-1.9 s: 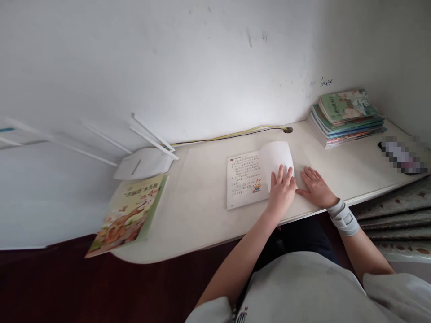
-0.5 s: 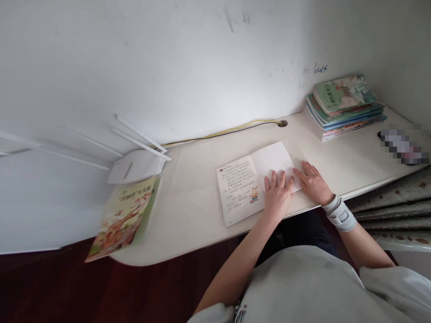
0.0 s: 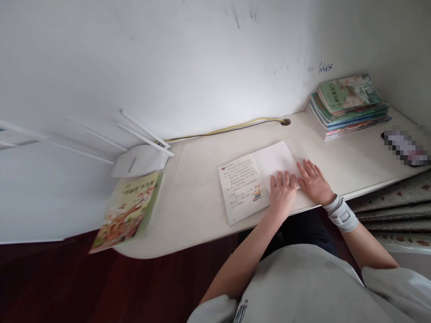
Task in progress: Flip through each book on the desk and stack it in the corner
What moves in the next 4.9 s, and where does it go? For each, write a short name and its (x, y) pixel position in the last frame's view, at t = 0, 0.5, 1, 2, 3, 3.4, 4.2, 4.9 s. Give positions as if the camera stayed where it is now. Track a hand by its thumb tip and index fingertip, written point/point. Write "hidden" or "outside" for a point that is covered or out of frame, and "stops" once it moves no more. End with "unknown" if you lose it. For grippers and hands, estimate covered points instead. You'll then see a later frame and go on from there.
blue-covered picture book: (259, 181) (261, 181) (261, 182) (263, 182) (266, 180) (266, 175) (265, 177) (269, 170)
left hand: (293, 185)/(294, 177) (287, 172)/(277, 158) (286, 172)/(276, 156) (284, 160)/(280, 147) (279, 141)/(280, 138) (283, 206)/(274, 178) (237, 188)/(227, 175) (239, 191)/(233, 176)
right hand: (299, 179)/(297, 164) (301, 178)/(296, 169) (297, 175)/(295, 164) (286, 154)/(286, 146) (288, 148)/(287, 139) (290, 150)/(292, 142) (273, 185)/(270, 167) (279, 181)/(278, 163)

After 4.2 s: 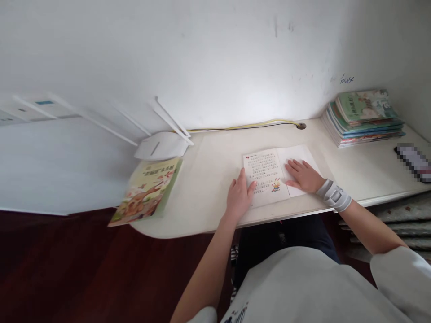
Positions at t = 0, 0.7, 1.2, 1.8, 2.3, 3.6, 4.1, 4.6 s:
blue-covered picture book: (279, 175) (283, 169) (285, 170) (288, 170) (288, 172) (289, 171) (300, 168) (294, 167)
left hand: (252, 182)/(243, 169) (254, 185)/(248, 170) (257, 186)/(249, 170) (261, 188)/(254, 171) (258, 186)/(252, 174) (251, 165)/(256, 166) (304, 180)/(306, 169) (271, 161)/(259, 150)
right hand: (286, 183)/(284, 166) (292, 180)/(292, 163) (295, 193)/(293, 176) (302, 191)/(299, 181) (270, 181)/(271, 163) (285, 192)/(287, 177) (330, 161)/(326, 152) (317, 175)/(319, 164)

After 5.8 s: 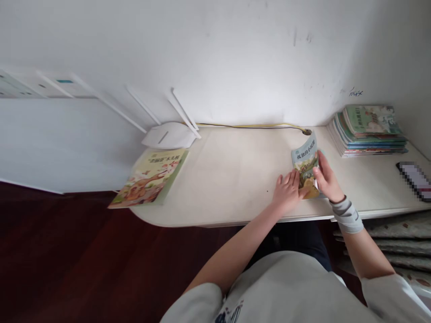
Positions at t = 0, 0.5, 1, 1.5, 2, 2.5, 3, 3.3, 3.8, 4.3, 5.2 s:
blue-covered picture book: (307, 169) (313, 173) (308, 174) (306, 174) (306, 174) (305, 175) (306, 177) stops
left hand: (307, 188)/(300, 172) (276, 187)/(271, 175) stops
right hand: (314, 170)/(317, 151) (289, 174)/(287, 160) (278, 178)/(276, 166) (281, 162)/(285, 143) (280, 165)/(283, 150) (280, 168)/(284, 158) (281, 168)/(286, 159) (280, 168)/(285, 159) (280, 166)/(286, 159) (280, 167)/(283, 160) (283, 165)/(282, 162)

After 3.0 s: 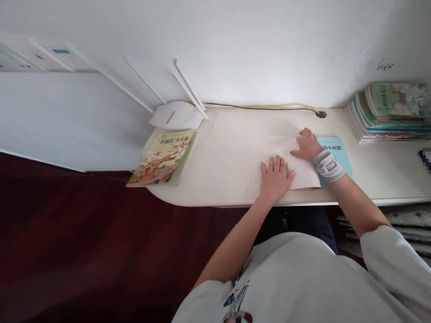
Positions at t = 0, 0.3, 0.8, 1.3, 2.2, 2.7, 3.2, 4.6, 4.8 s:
right hand: (292, 152)/(297, 143) (291, 153)/(296, 143) (291, 150)/(297, 143) (291, 151)/(294, 144) (295, 149)/(293, 146) (302, 145)/(303, 129) (299, 151)/(299, 135) (292, 159)/(294, 141) (291, 160)/(293, 143)

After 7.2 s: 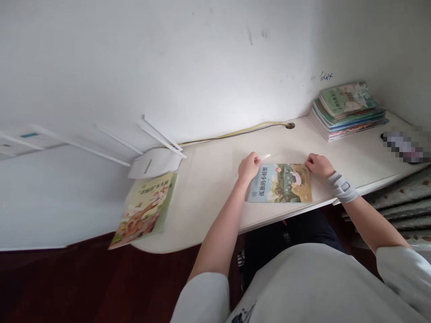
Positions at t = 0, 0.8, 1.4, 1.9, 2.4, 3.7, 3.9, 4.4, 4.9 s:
blue-covered picture book: (280, 183) (279, 173) (276, 173) (277, 173) (277, 174) (277, 172) (278, 174) (281, 174) (296, 190)
left hand: (259, 161)/(260, 162) (279, 167)/(268, 160) (276, 171)/(270, 158) (266, 168)/(258, 160) (255, 167)/(248, 163) (252, 161)/(246, 169) (252, 163)/(249, 164) (265, 167)/(263, 165) (279, 179)/(277, 173)
right hand: (307, 162)/(306, 164) (296, 150)/(294, 147) (261, 174)/(262, 160) (279, 165)/(281, 153) (285, 161)/(286, 152) (290, 147)/(294, 154) (290, 150)/(293, 152) (292, 150)/(293, 151) (294, 173)/(304, 170)

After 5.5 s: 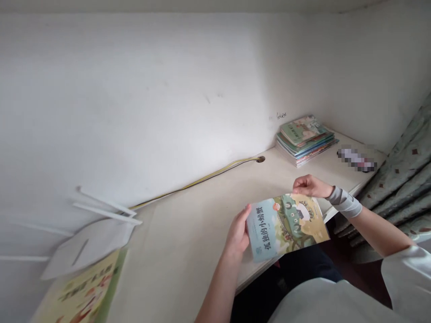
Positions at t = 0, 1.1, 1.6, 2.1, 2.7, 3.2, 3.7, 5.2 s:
blue-covered picture book: (286, 224) (326, 115) (311, 118) (314, 112) (307, 112) (277, 142) stops
clear plastic book cover: hidden hidden hidden hidden hidden (189, 242) (213, 225) (263, 206)
left hand: (250, 203)/(255, 209) (290, 139)/(289, 139) unknown
right hand: (294, 192)/(296, 192) (323, 124)/(319, 130) (317, 126)/(314, 128) (316, 123)/(314, 125) (300, 130)/(300, 122) (272, 192)/(268, 186) (266, 201)/(261, 186) (278, 220)/(274, 208)

